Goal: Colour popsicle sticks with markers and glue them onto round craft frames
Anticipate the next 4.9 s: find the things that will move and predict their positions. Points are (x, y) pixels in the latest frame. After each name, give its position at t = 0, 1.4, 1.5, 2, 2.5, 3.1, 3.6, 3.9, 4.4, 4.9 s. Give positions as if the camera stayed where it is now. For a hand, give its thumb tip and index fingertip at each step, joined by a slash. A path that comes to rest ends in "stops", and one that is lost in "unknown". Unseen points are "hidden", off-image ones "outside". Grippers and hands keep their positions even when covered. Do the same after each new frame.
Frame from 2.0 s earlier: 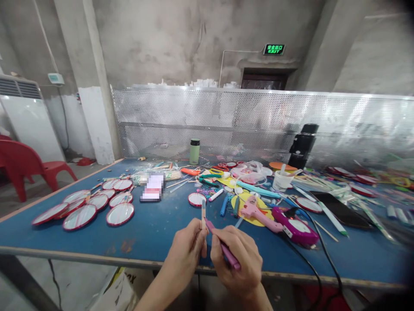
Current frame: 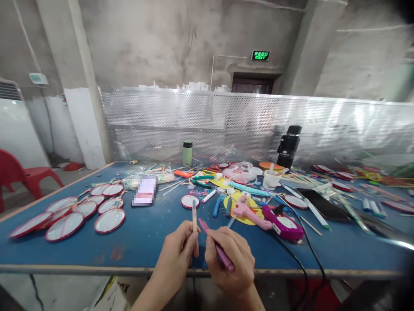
right hand: (212, 238)/(206, 235) (206, 241)/(202, 238) (206, 241)/(201, 238) (205, 242)/(200, 237) (208, 238)/(203, 237) (207, 237)/(202, 234) (206, 240)/(201, 236) (208, 238)/(203, 235) (203, 241)/(198, 238) (207, 238)/(202, 236)

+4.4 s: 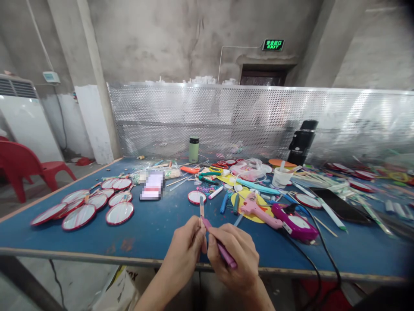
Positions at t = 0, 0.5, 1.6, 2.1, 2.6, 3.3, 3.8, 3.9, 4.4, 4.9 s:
pink-purple marker: (220, 245) (221, 243) (219, 245) (221, 243) (221, 244) (223, 207) (217, 201) (217, 201) (221, 200) (221, 200)
left hand: (207, 226)/(203, 241) (207, 226)/(205, 241) (208, 226)/(203, 241) (207, 226)/(204, 241) (207, 226)/(204, 242) (208, 226)/(206, 243) (209, 228)/(204, 247) (209, 228)/(204, 247) (210, 231)/(207, 251) (208, 229)/(207, 245)
right hand: (212, 238)/(207, 234) (216, 235)/(211, 232) (212, 237)/(207, 234) (215, 235)/(211, 232) (214, 235)/(209, 231) (226, 204)/(220, 201) (219, 196)/(218, 199) (220, 194)/(219, 197) (243, 204)/(245, 210) (230, 193)/(233, 209)

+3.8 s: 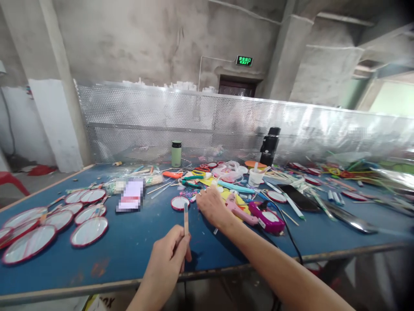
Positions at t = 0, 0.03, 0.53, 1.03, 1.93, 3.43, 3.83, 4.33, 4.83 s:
wooden popsicle stick: (186, 225) (186, 225) (187, 225) (186, 224) (192, 212) (190, 216) stops
teal marker: (218, 206) (218, 206) (218, 206) (222, 203) (230, 198) (216, 230) stops
left hand: (192, 234)/(189, 254) (192, 233)/(188, 254) (194, 237)/(191, 257) (191, 235)/(191, 251) (197, 221)/(195, 235) (195, 224)/(195, 239) stops
right hand: (202, 199)/(201, 202) (203, 197)/(202, 200) (224, 205)/(226, 211) (212, 196)/(216, 211) (229, 195)/(227, 194) (211, 225)/(206, 224) stops

